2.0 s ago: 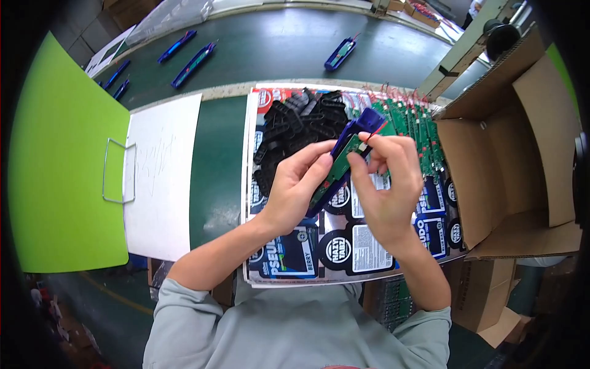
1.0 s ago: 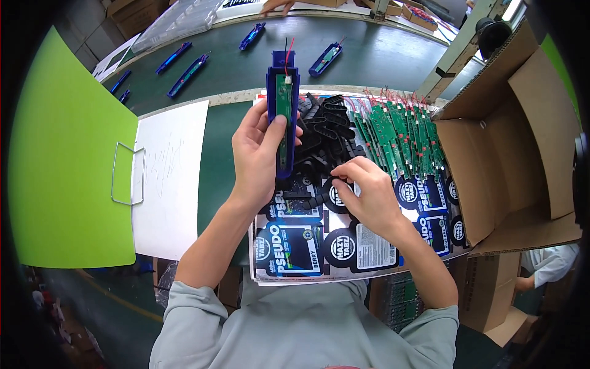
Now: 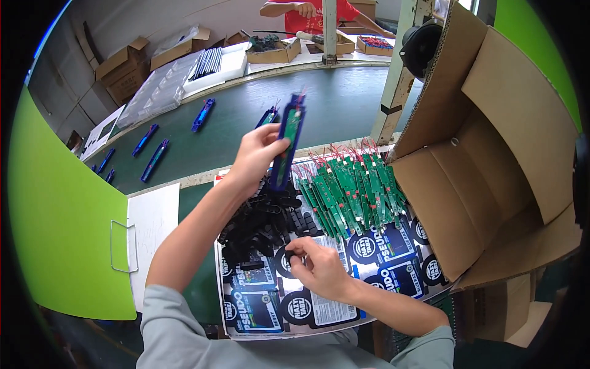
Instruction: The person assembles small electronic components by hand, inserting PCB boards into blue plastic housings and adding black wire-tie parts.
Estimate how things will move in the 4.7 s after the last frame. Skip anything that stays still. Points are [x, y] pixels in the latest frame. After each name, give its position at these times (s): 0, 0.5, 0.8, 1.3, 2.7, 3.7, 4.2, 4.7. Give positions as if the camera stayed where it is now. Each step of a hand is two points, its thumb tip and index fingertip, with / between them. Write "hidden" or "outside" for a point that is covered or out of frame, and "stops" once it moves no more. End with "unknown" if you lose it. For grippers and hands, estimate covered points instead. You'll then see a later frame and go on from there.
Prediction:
blue plastic housing: [289, 143] [356, 115] [369, 111] [369, 112] [330, 107] stops
green circuit board with wires: [289, 143] [356, 114] [368, 112] [369, 112] [330, 107] stops
panel of green circuit boards: hidden hidden hidden hidden hidden [409, 322] [415, 319] [427, 329]
panel of green circuit boards: hidden hidden hidden hidden hidden [407, 323] [414, 321] [427, 330]
left hand: [289, 141]/[290, 131] [350, 113]/[350, 106] [361, 108]/[361, 105] [367, 106]/[361, 99] [247, 239]/[238, 207] [235, 224]/[232, 202] [246, 235]/[239, 209] [250, 238]/[237, 211]
right hand: [293, 259]/[291, 248] [287, 270]/[286, 259] [290, 291]/[289, 280] [288, 281]/[284, 269] [273, 257]/[282, 253] [406, 328]/[416, 325] [412, 323]/[427, 319] [434, 329]/[441, 323]

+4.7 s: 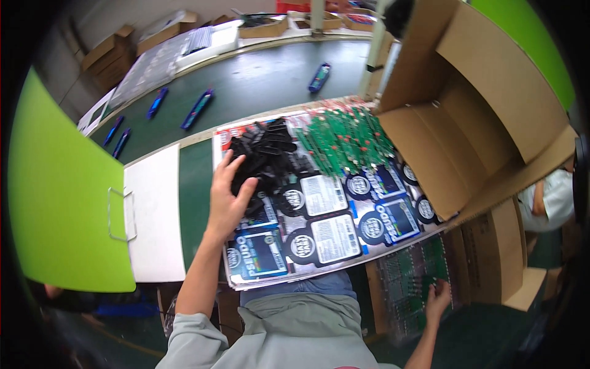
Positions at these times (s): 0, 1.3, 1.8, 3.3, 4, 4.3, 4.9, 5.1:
panel of green circuit boards: [426, 288] [298, 189] [299, 190] [316, 176] [329, 148] [321, 156] [316, 148] [322, 143]
panel of green circuit boards: [426, 290] [293, 188] [294, 190] [311, 203] stops
left hand: [255, 180]/[242, 156] [293, 172]/[295, 159] [296, 176]/[301, 166] [311, 167]/[316, 155] [327, 136]/[333, 117] [322, 136]/[323, 120] [316, 131]/[313, 111] [320, 135]/[309, 111]
right hand: [433, 288]/[439, 282] [300, 176]/[301, 164] [300, 177]/[304, 168] [311, 167]/[313, 139] [329, 148]/[321, 138] [321, 155]/[315, 147] [316, 159]/[317, 135] [318, 159]/[324, 132]

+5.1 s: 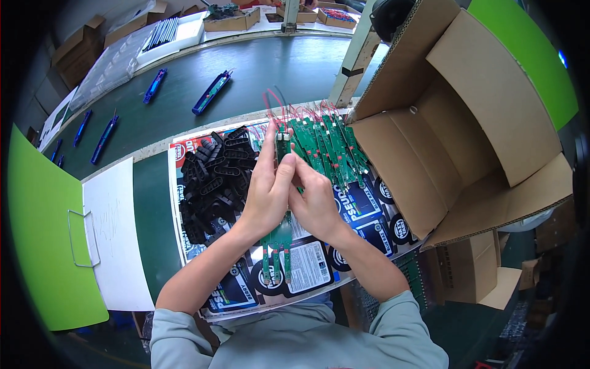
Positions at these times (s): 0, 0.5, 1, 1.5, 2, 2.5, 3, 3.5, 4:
panel of green circuit boards: [286, 161] [338, 145] [336, 148] hidden hidden hidden hidden hidden hidden
panel of green circuit boards: [277, 246] [277, 246] [276, 239] [281, 224] [281, 178] [279, 178] [282, 175] [278, 172] [284, 169]
left hand: [284, 153]/[272, 122] [280, 199]/[269, 191] [278, 215]/[262, 198] [283, 198]/[272, 194] [287, 161]/[289, 150] [281, 160]/[283, 151] [280, 158]/[283, 150] [273, 152]/[276, 143] [279, 151]/[289, 139]
right hand: [282, 179]/[288, 147] [346, 139]/[351, 122] [332, 147]/[338, 131] [332, 139]/[336, 132] [290, 165]/[285, 165] [286, 167]/[295, 143] [289, 169]/[298, 139] [329, 136]/[339, 120] [287, 168]/[277, 157]

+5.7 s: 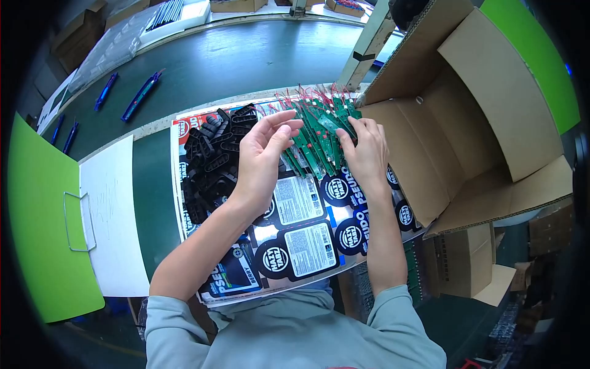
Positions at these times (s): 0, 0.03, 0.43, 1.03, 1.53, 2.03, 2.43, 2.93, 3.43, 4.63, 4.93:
left hand: [287, 124]/[294, 113] [287, 124]/[294, 114] [286, 124]/[297, 117] [283, 122]/[295, 116] [259, 103]/[272, 94] [228, 168]/[213, 126] [241, 190]/[233, 143] [236, 199]/[225, 149] [237, 200]/[226, 151] [226, 192]/[220, 158] [272, 103]/[277, 87]
right hand: [344, 132]/[354, 117] [342, 133]/[354, 118] [341, 134]/[355, 118] [357, 117]/[365, 102] [341, 121]/[346, 112] [279, 177]/[279, 160] [268, 178]/[272, 160] [257, 201]/[260, 187] [264, 206]/[255, 188] [274, 167]/[273, 156] [275, 172]/[273, 157]

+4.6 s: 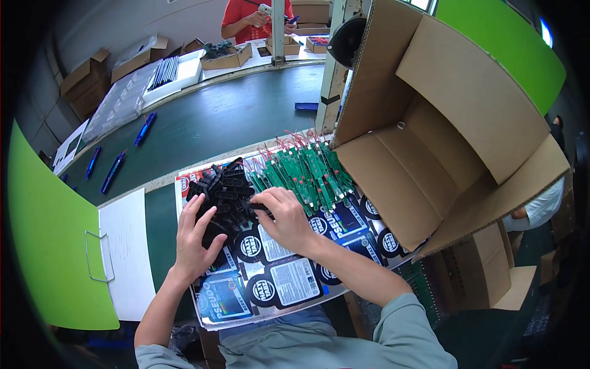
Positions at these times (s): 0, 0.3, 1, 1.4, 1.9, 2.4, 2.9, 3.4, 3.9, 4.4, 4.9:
blue plastic housing: [311, 107] [311, 107] [311, 109] [241, 119] [217, 223] [222, 228] [216, 231] [227, 238] [227, 241] [233, 242] [235, 240]
black oval plastic insert: hidden hidden hidden [264, 202] [265, 200] [235, 222] [231, 225] [218, 222] [237, 230] [247, 234] [247, 229]
green circuit board with wires: hidden hidden hidden hidden hidden hidden hidden hidden hidden [331, 171] [297, 178]
left hand: [223, 234]/[214, 207] [251, 158]/[253, 144] [308, 120]/[308, 106] [254, 145]/[244, 123] [226, 222]/[233, 213] [237, 240]/[241, 221] [228, 242]/[229, 229] [219, 234]/[225, 226] [236, 239]/[242, 226] [243, 242]/[250, 228] [244, 242]/[250, 222]
right hand: [260, 212]/[257, 202] [261, 216]/[257, 203] [259, 227]/[252, 213] [272, 209]/[270, 197] [276, 198]/[276, 190] [243, 218]/[246, 211] [234, 223]/[240, 197] [228, 238]/[243, 210] [333, 172]/[337, 166] [319, 159]/[326, 147] [299, 167]/[296, 152]

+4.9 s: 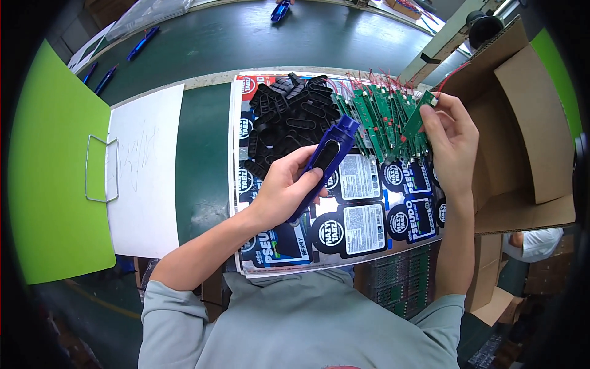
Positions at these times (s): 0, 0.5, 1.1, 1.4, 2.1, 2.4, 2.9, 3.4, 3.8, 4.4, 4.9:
blue plastic housing: [323, 166] [322, 162] [321, 162] [321, 162] [322, 162] [321, 165] [321, 167] [326, 167] [273, 118] [257, 119] [298, 75]
green circuit board with wires: [416, 120] [353, 167] [321, 175] [323, 175] [319, 177] [319, 175] [317, 172] [326, 165] [273, 118] [258, 120] [298, 75]
left hand: [321, 171]/[329, 149] [315, 157]/[327, 141] [312, 153]/[331, 141] [312, 152]/[331, 141] [312, 152]/[331, 140] [312, 155]/[330, 142] [312, 156]/[329, 147] [323, 174]/[333, 152] [275, 117]/[286, 106] [261, 114]/[269, 103] [302, 68]/[303, 54]
right hand: [425, 110]/[423, 94] [379, 147]/[386, 122] [338, 163]/[344, 140] [340, 164]/[347, 142] [336, 167]/[341, 147] [337, 160]/[338, 142] [335, 153]/[340, 135] [331, 156]/[355, 120] [339, 152]/[344, 139] [330, 156]/[332, 146] [321, 167]/[325, 153]

